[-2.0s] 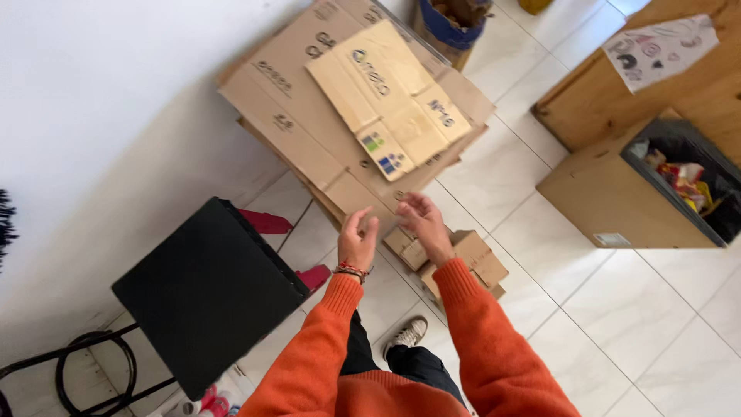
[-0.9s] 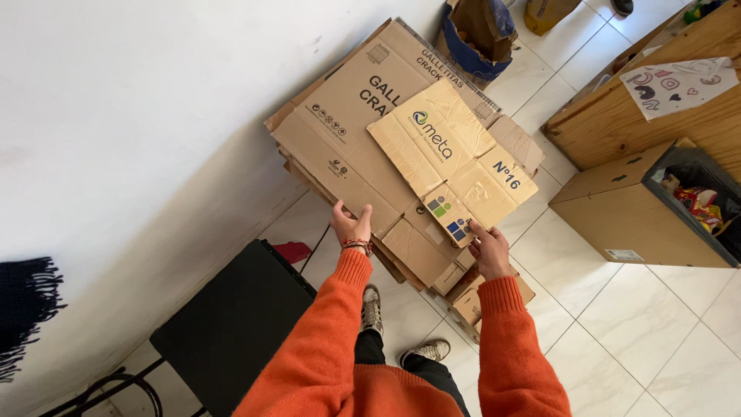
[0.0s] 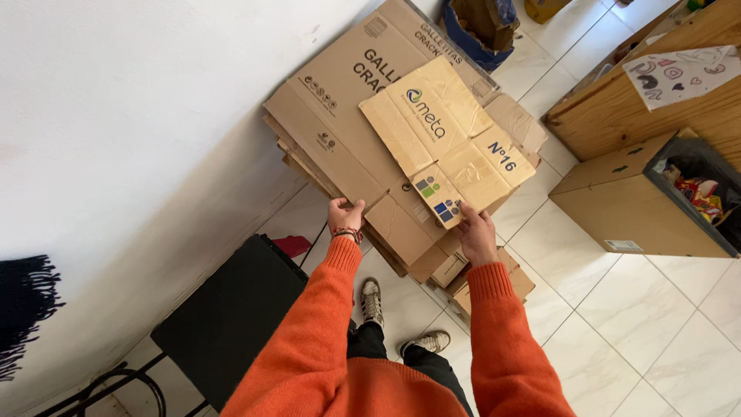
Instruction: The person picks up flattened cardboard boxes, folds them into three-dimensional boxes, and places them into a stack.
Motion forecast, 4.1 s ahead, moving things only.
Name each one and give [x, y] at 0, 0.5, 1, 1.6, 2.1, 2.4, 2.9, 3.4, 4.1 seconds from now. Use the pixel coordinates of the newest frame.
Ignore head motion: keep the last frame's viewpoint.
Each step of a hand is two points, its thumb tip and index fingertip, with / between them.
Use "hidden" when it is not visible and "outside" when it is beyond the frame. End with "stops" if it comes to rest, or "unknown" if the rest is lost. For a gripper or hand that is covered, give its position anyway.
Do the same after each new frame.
Galletitas Crackers cardboard box: [370, 137] [364, 142] [311, 206] [255, 332] [232, 365] [220, 395] outside outside outside
flattened tan Meta N°16 box: [446, 141] [438, 163] [434, 176] [414, 165] stops
left hand: [363, 203]/[345, 201] [353, 192]/[342, 186] [290, 256]/[276, 245] [238, 377]/[221, 370] outside/[201, 406] outside/[171, 416] outside outside outside
right hand: [459, 201]/[465, 203] [458, 226]/[464, 221] [489, 226]/[488, 224] [414, 258]/[417, 267] [360, 279]/[361, 271] [337, 297]/[338, 297] [312, 354]/[335, 334] outside/[201, 391] [241, 284]/[238, 279]

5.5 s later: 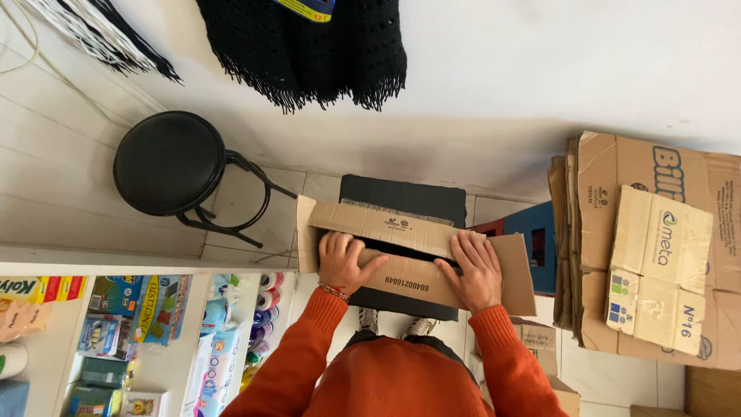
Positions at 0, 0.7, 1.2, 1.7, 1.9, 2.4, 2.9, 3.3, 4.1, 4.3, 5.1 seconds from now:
Galletitas Crackers cardboard box: [411, 253] [413, 248] [417, 248] [409, 239] [405, 236] [406, 233] [412, 245] [418, 245] [419, 248] [418, 208] [417, 236]
left hand: [386, 261]/[361, 255] [335, 237]/[309, 200] [414, 265]/[383, 207] [418, 244]/[398, 197] [419, 233]/[397, 196] [414, 215]/[386, 193] [373, 234]/[357, 226] [381, 222]/[365, 218] [325, 219]/[328, 238] [307, 196]/[331, 207] [337, 277]/[332, 251]
right hand: [435, 256]/[452, 234] [439, 253]/[455, 226] [442, 259]/[453, 231] [489, 252]/[497, 239] [477, 251]/[487, 230] [445, 255]/[466, 232] [383, 250]/[392, 252] [386, 258]/[399, 255] [502, 223]/[483, 233] [522, 236]/[506, 236] [501, 276]/[499, 273]

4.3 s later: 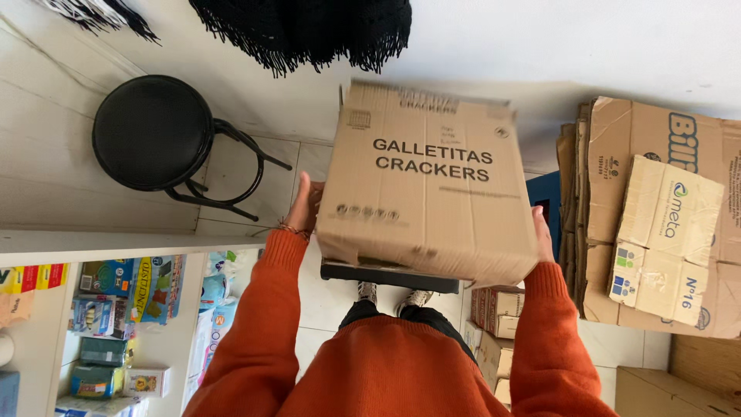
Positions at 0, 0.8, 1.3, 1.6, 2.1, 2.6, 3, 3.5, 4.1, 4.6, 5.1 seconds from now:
Galletitas Crackers cardboard box: [426, 180] [423, 209] [420, 210] [418, 210] [420, 214] [418, 215] [417, 211] [415, 209] [415, 223] [417, 226] [422, 216]
left hand: [309, 168]/[334, 179] [341, 252]/[335, 225] [324, 220]/[305, 198] [326, 218]/[303, 195] [383, 226]/[353, 180] [429, 223]/[398, 172] [434, 188]/[396, 165] [429, 176]/[384, 164] [374, 195]/[359, 194] [377, 186]/[358, 183] [360, 187]/[338, 173]
right hand: [534, 209]/[516, 209] [509, 250]/[507, 246] [530, 245]/[519, 217] [432, 263]/[468, 185] [420, 230]/[440, 197] [508, 219]/[547, 189] [506, 230]/[510, 207] [464, 232]/[462, 205] [382, 230]/[395, 234] [376, 232]/[390, 229] [481, 216]/[515, 198]

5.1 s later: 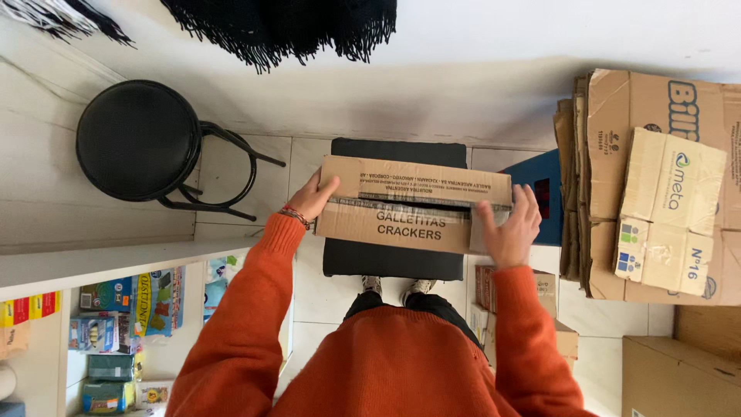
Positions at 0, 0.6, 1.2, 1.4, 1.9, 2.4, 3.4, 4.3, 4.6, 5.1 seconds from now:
Galletitas Crackers cardboard box: [413, 206] [431, 179] [462, 176] [452, 220] [469, 261] [487, 352] [558, 363] [550, 329] [557, 315] [580, 306]
left hand: [347, 182]/[325, 168] [305, 166]/[334, 179] [341, 159]/[357, 160] [346, 168]/[359, 178] [391, 200]/[381, 206] [453, 293]/[462, 274] [548, 321]/[547, 299] [543, 291]/[532, 267] [537, 287]/[518, 274] [533, 302]/[515, 292]
right hand: [473, 201]/[507, 180] [504, 241]/[526, 238] [541, 248]/[544, 226] [543, 255]/[545, 236] [533, 330]/[521, 327] outside [559, 410]/[560, 416] [570, 369]/[559, 377] [590, 365]/[588, 370] [634, 333]/[641, 326]

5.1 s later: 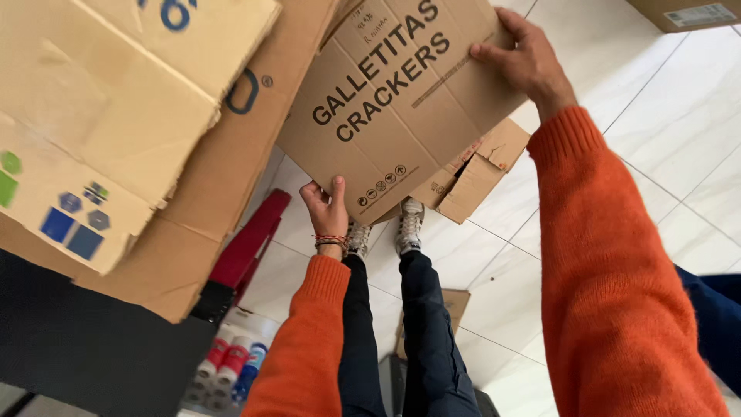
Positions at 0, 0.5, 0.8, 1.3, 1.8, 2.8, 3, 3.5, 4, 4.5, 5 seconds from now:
Galletitas Crackers cardboard box: [394, 93] [377, 104] [386, 118] [402, 130] [310, 147] stops
brown box with red print: [475, 168] [475, 168] [475, 168] [475, 168] [475, 168] [511, 179] [519, 200] [535, 205] [544, 208] [542, 197] [513, 178]
small brown box with black print: hidden hidden hidden hidden hidden [510, 201] [510, 201] [510, 201] [510, 201] [470, 168] [454, 213]
left hand: [340, 180]/[324, 183] [339, 185]/[333, 194] [348, 194]/[339, 192] [335, 180]/[337, 179] [356, 181]/[314, 185] [481, 233]/[463, 208] [488, 245]/[475, 218] [465, 244]/[459, 232] [454, 187]/[443, 176] [458, 184]/[435, 154] [438, 232]/[408, 198]
right hand: [470, 47]/[473, 13] [417, 41]/[419, 13] [420, 49]/[430, 17] [406, 56]/[416, 13] [459, 147]/[492, 122] [512, 210]/[550, 204] [519, 227]/[564, 227] [541, 235]/[588, 227] [546, 230]/[590, 230] [541, 214]/[580, 218] [510, 197]/[552, 194]

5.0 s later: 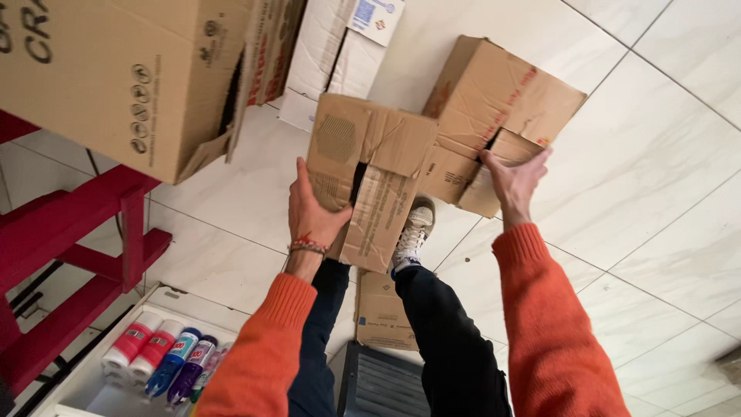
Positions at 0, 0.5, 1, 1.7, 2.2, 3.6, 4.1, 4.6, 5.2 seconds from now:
brown box with red print: [498, 122] [439, 90] [391, 68] [391, 68] [391, 68] [391, 68] [391, 68] hidden hidden
small brown box with black print: [368, 180] [333, 185] [441, 115] [436, 117] [442, 118] [367, 163] stops
left hand: [352, 210]/[299, 157] [323, 219]/[259, 172] [400, 156]/[354, 86] [367, 141]/[359, 123] [333, 115]/[328, 94] outside/[325, 371] outside outside outside
right hand: [483, 152]/[554, 145] [421, 132]/[480, 113] [499, 130]/[484, 128] [468, 114]/[472, 115] [452, 123]/[469, 119] [314, 323]/[324, 261] outside unknown

